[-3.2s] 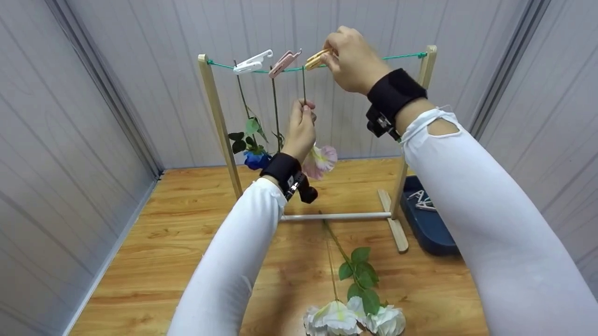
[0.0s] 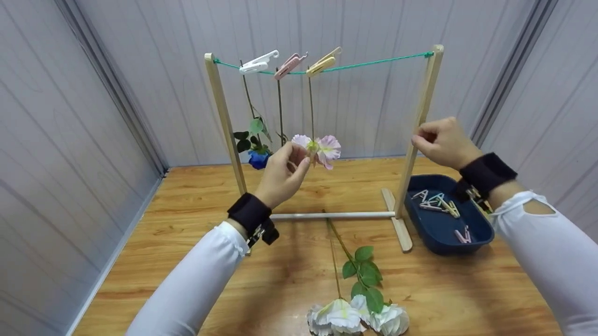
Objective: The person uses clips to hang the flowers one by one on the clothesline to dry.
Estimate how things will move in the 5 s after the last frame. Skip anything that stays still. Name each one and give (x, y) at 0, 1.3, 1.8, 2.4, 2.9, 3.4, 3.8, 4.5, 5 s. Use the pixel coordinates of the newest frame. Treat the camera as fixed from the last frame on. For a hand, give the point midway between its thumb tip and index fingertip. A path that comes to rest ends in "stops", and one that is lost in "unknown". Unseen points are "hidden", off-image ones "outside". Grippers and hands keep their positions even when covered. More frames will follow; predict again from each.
pale pinkish-beige clothespin: (431, 205) (431, 205) (432, 200) (433, 193) (423, 200) (378, 226) (355, 232) (347, 224) (352, 224)
left hand: (305, 156) (313, 228) (317, 234) (317, 232) (323, 232) (339, 236) (344, 235) (327, 223) (329, 251)
right hand: (415, 141) (424, 203) (428, 208) (434, 197) (420, 205) (378, 226) (352, 234) (354, 228) (357, 230)

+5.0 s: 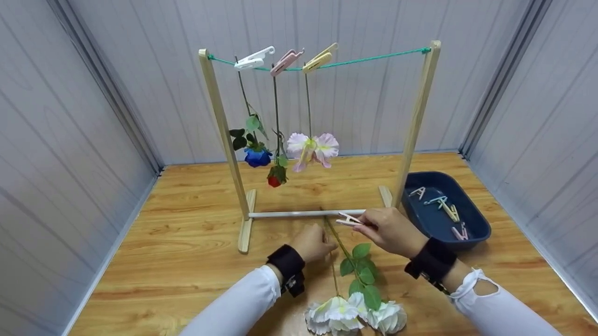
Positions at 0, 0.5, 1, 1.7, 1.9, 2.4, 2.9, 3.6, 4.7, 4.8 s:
white iris flower: (335, 311) (334, 311) (330, 307) (340, 244) (347, 235) (346, 212) (357, 188) (359, 175) (352, 174) (351, 174)
pale pinkish-beige clothespin: (350, 220) (350, 221) (360, 207) (373, 169) (376, 156) (381, 128) (379, 86) (369, 54) (359, 60) (359, 60)
left hand: (327, 247) (321, 251) (329, 239) (347, 188) (350, 176) (350, 144) (357, 119) (355, 109) (348, 110) (347, 110)
right hand: (355, 226) (356, 228) (365, 214) (380, 179) (383, 166) (388, 136) (388, 92) (375, 47) (362, 52) (361, 53)

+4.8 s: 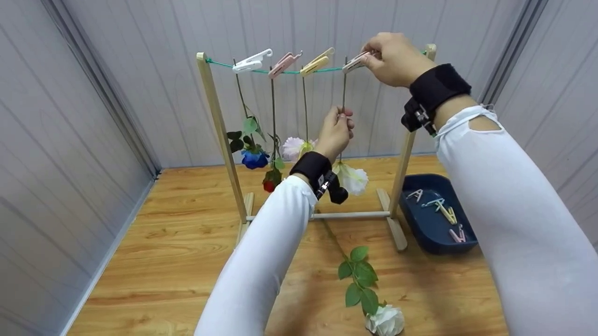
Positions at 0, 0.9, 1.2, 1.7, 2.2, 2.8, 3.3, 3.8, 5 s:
yellow clothespin: (448, 215) (448, 215) (448, 215) (448, 215) (448, 215) (448, 215) hidden hidden (415, 198)
left hand: (345, 112) (339, 109) (336, 119) (326, 161) (333, 200) (329, 227) (326, 239) (327, 240) (350, 223)
right hand: (358, 55) (377, 43) (400, 76) (426, 139) (430, 171) (441, 200) (441, 207) unknown

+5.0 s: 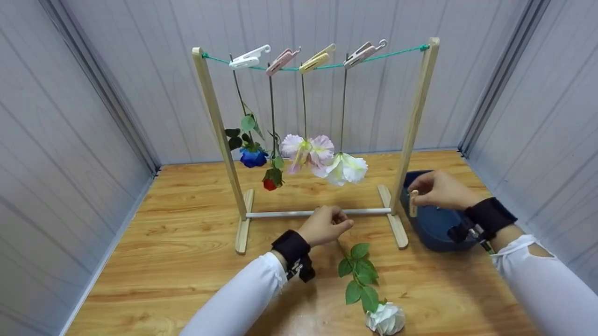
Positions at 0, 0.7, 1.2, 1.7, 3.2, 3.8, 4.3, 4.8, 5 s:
white rose with leafy stem: (361, 276) (361, 276) (361, 276) (361, 276) (321, 279) (325, 244) (346, 215) (371, 181) (378, 163)
yellow clothespin: (413, 203) (361, 213) (357, 215) (365, 214) (375, 201) (395, 158) (404, 126) (414, 86) (418, 66)
left hand: (348, 224) (357, 218) (353, 219) (332, 226) (347, 241) (357, 194) (366, 167) (380, 126) (385, 113)
right hand: (407, 196) (365, 209) (360, 217) (370, 218) (379, 207) (401, 166) (412, 134) (423, 93) (425, 73)

